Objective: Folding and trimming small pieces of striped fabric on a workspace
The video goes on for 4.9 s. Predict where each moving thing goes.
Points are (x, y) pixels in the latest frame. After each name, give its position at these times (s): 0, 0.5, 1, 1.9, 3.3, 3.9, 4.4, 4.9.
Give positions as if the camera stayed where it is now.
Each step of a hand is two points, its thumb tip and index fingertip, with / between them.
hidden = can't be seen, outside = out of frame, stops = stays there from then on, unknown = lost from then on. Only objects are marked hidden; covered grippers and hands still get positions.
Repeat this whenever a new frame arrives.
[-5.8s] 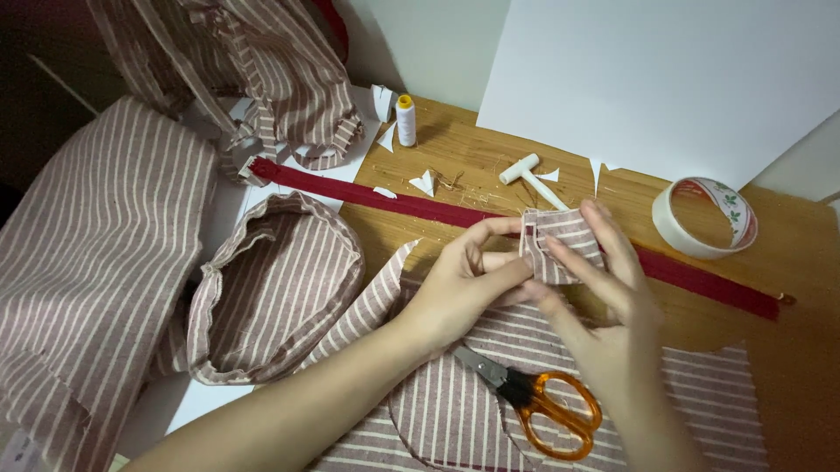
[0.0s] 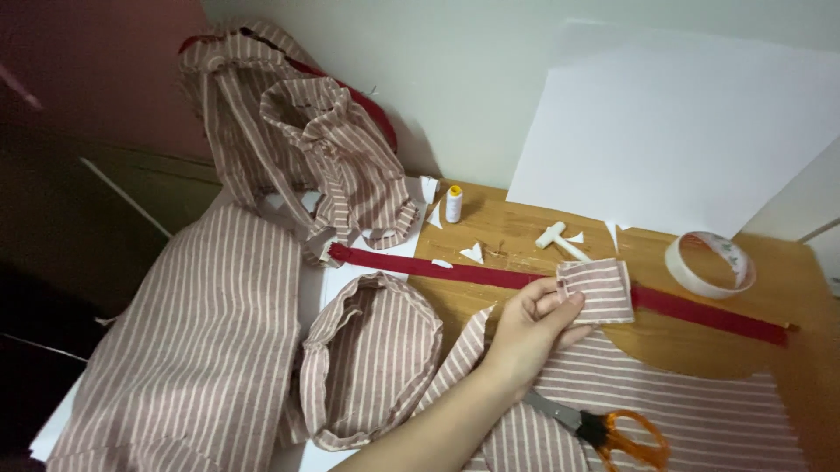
small folded striped fabric piece: (597, 291) (595, 291) (595, 290) (594, 290) (588, 289) (597, 312) (599, 326) (612, 313)
left hand: (581, 305)/(580, 292) (578, 303)/(577, 288) (579, 304)/(578, 290) (578, 297)/(574, 287) (576, 298)/(574, 287) (584, 308)/(592, 297) (597, 320)/(599, 295) (598, 327)/(595, 281)

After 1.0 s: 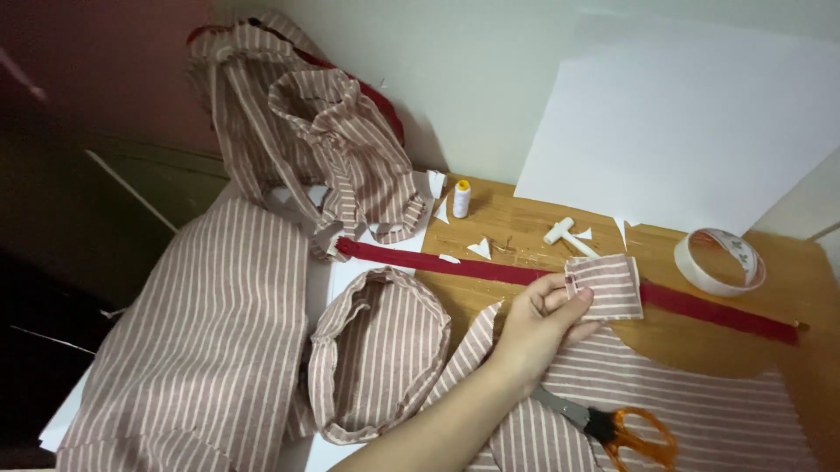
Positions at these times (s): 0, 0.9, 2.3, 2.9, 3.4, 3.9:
small folded striped fabric piece: (605, 287) (604, 286) (599, 286) (608, 308) (610, 323) (623, 310)
left hand: (589, 301)/(588, 287) (588, 294)/(584, 283) (586, 295)/(584, 284) (595, 305)/(603, 294) (609, 317)/(610, 292) (610, 324)/(605, 277)
right hand: (620, 438)/(618, 451) (627, 294)/(626, 318) (647, 304)/(650, 357) (622, 329)/(643, 279) (616, 341)/(621, 314) (628, 326)/(650, 286)

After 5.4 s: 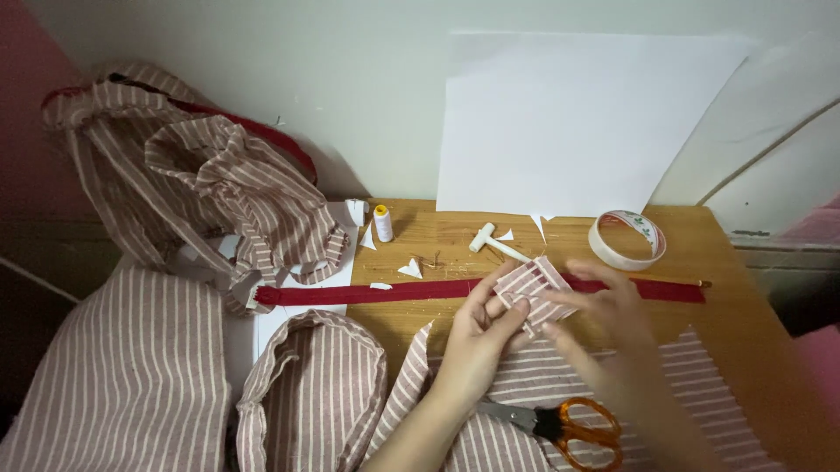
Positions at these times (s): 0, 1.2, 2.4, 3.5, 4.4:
small folded striped fabric piece: (535, 294) (550, 323) (536, 291) (539, 288) (552, 312)
left hand: (527, 307)/(518, 263) (544, 319)/(546, 282) (517, 300)/(509, 267) (513, 295)/(516, 272) (524, 301)/(527, 281)
right hand: (548, 330)/(548, 295) (562, 308)/(556, 289) (557, 306)/(557, 264) (563, 319)/(552, 304) (546, 326)/(548, 270)

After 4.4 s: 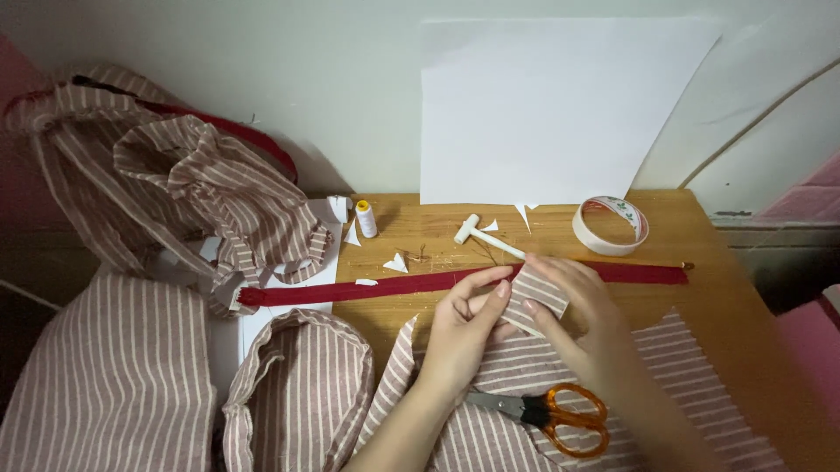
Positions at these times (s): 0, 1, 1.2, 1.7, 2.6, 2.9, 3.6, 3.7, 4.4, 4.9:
left hand: (508, 292)/(511, 271) (508, 292)/(512, 269) (507, 291)/(513, 269) (513, 296)/(513, 268) (512, 293)/(518, 283) (516, 292)/(521, 288) (519, 298)/(519, 281) (517, 296)/(513, 279) (521, 299)/(525, 289) (517, 297)/(527, 296)
right hand: (531, 315)/(530, 260) (539, 315)/(543, 284) (537, 313)/(534, 269) (549, 300)/(551, 256) (549, 299)/(551, 281) (546, 299)/(550, 276) (547, 288)/(538, 273) stops

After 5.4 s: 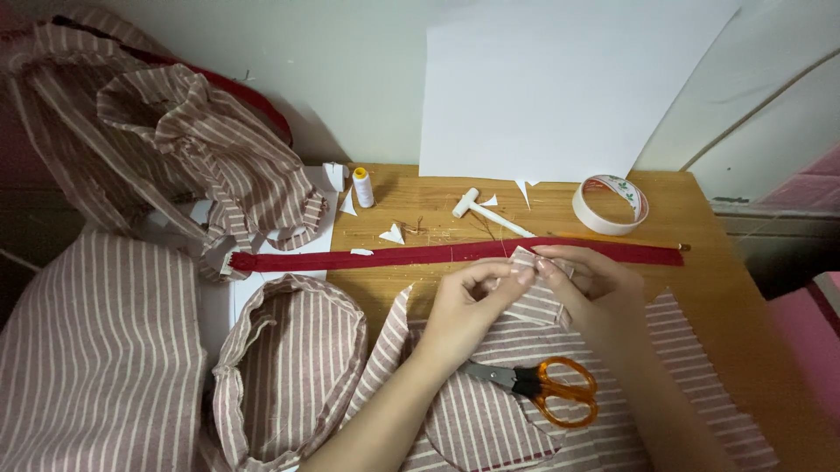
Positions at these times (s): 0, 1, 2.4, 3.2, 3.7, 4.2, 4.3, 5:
small folded striped fabric piece: (535, 287) (508, 275) (521, 267) (525, 268) (540, 259) (530, 250) stops
left hand: (528, 278)/(531, 274) (486, 248)/(484, 234) (527, 283)/(509, 234) (504, 267)/(496, 228) (500, 259)/(491, 231) (509, 271)/(489, 226) (508, 271)/(490, 226) (505, 269)/(498, 243)
right hand: (540, 268)/(539, 249) (546, 298)/(521, 261) (535, 259)/(543, 253) (532, 264)/(531, 253) (550, 268)/(553, 248) (569, 264)/(554, 237) (576, 263)/(565, 230) (545, 268)/(545, 240)

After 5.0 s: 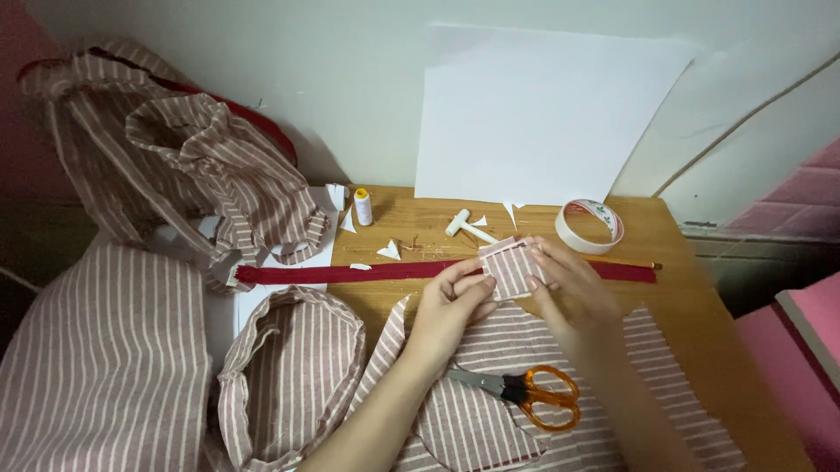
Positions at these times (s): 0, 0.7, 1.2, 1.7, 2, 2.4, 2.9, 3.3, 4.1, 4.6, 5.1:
small folded striped fabric piece: (512, 267) (518, 277) (521, 277) (513, 269) (514, 266) (510, 266) (516, 274) (516, 288) (522, 288) (505, 280) (497, 277)
left hand: (495, 283)/(489, 260) (499, 288)/(496, 263) (500, 289)/(497, 266) (498, 286)/(492, 266) (497, 283)/(488, 263) (492, 281)/(485, 259) (496, 283)/(491, 261) (493, 275)/(499, 254) (516, 301)/(500, 251) (503, 279)/(498, 269) (495, 288)/(486, 254)
right hand: (531, 282)/(531, 257) (528, 286)/(539, 258) (527, 284)/(533, 260) (528, 288)/(515, 274) (522, 292)/(505, 279) (518, 296)/(502, 281) (526, 291)/(540, 244) (525, 291)/(525, 271) (521, 294)/(517, 260) (532, 289)/(535, 256) (503, 289)/(513, 251)

